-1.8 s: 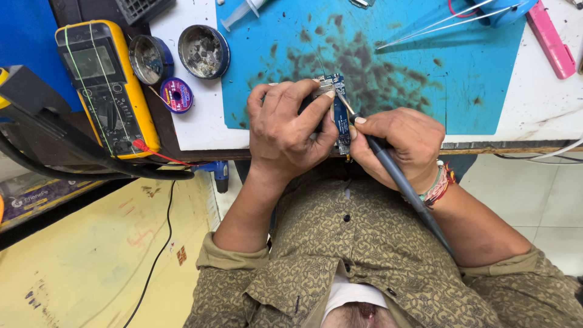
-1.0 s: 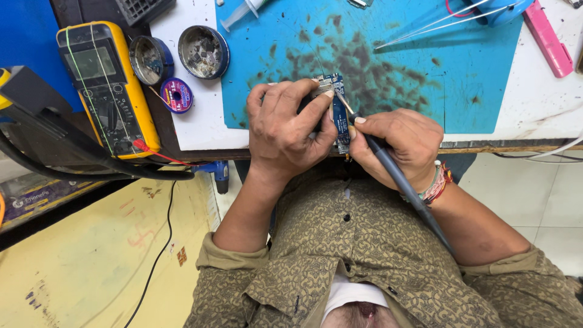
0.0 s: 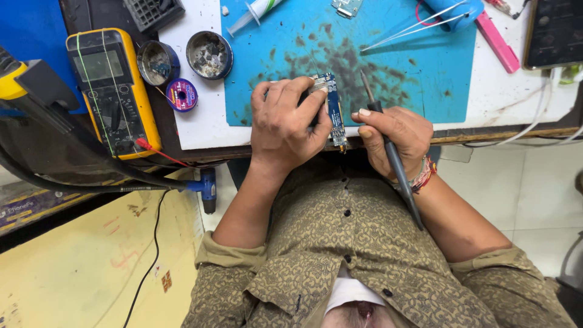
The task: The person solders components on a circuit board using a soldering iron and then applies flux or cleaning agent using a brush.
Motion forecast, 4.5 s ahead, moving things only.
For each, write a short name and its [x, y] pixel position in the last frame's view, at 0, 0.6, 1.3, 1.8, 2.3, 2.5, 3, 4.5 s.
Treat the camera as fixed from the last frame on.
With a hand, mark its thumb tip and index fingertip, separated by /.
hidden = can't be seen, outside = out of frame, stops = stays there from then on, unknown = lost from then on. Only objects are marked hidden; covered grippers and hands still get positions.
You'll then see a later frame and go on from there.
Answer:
black soldering iron: [392, 153] [546, 59] [432, 122] [392, 119] [394, 137] [391, 142] [566, 54] [399, 147]
blue circuit board: [333, 109] [332, 103] [333, 103] [327, 100] [321, 86] [320, 84] [319, 86] [324, 83]
left hand: [323, 107]/[323, 89] [326, 105]/[320, 83] [330, 111]/[322, 88] [342, 116]/[314, 61] [326, 113]/[322, 86] [329, 113]/[328, 94] [329, 113]/[329, 96] [327, 109]/[327, 93]
right hand: [360, 126]/[363, 113] [500, 66]/[567, 21] [410, 93]/[423, 62] [371, 99]/[379, 81] [368, 116]/[377, 107] [365, 121]/[374, 115] [532, 30]/outside [368, 117]/[379, 112]

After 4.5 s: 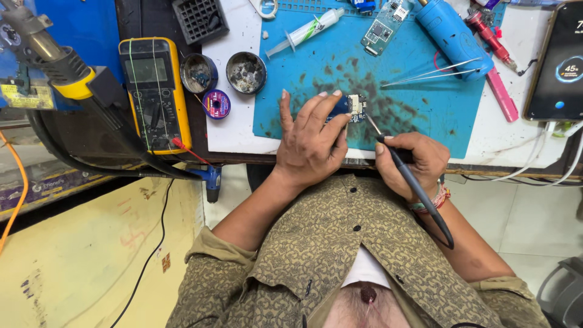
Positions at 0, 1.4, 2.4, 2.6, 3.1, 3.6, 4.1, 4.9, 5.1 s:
right hand: [380, 142]/[390, 139] [379, 144]/[390, 143] [375, 146]/[386, 145] [376, 146]/[385, 145] [373, 148]/[384, 147] stops

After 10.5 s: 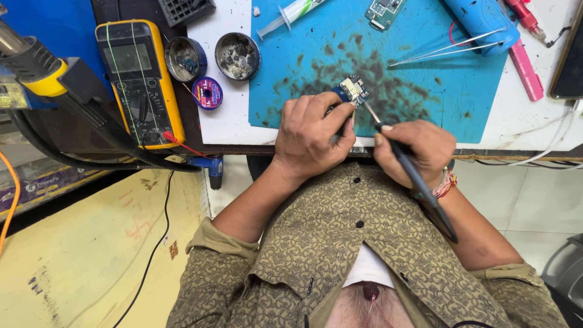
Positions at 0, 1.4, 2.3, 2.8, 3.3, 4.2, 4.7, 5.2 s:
black soldering iron: [407, 166] [406, 167] hidden hidden hidden [95, 14] stops
blue circuit board: [345, 93] [342, 99] [256, 152] [256, 152] [256, 152] [370, 109] [357, 110] [353, 111]
metal tweezers: [449, 50] [449, 50] [449, 50] [449, 50] [449, 50] [449, 50] [413, 27] [386, 9]
left hand: [350, 122]/[351, 104] [343, 115]/[342, 102] [291, 186]/[284, 182] [291, 183]/[284, 179] [302, 174]/[297, 165] [344, 126]/[353, 88] [335, 127]/[346, 97] [343, 127]/[346, 105]

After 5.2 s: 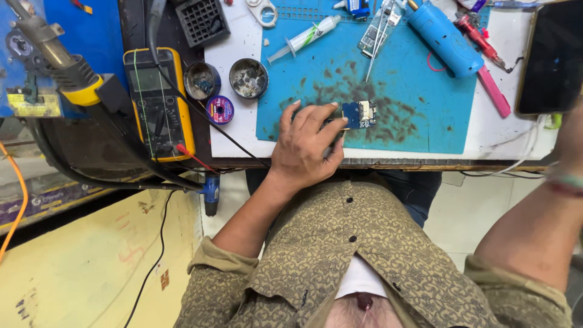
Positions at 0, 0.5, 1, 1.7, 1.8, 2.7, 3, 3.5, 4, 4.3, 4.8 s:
blue circuit board: [353, 115] [345, 116] [346, 115] [341, 115] stops
white cleaning brush: hidden [404, 130] [399, 122] [407, 115] [411, 117] [405, 119] [404, 120] [399, 117] [398, 124] [399, 124] [405, 124]
right hand: [513, 93]/[518, 77] [400, 132]/[401, 123] [398, 128]/[391, 118] [388, 129]/[372, 121] [386, 128]/[370, 120] [385, 130]/[369, 123] [385, 130]/[370, 123] [383, 128]/[368, 121] [377, 131]/[363, 123] [379, 137]/[364, 127] [384, 125]/[369, 117]

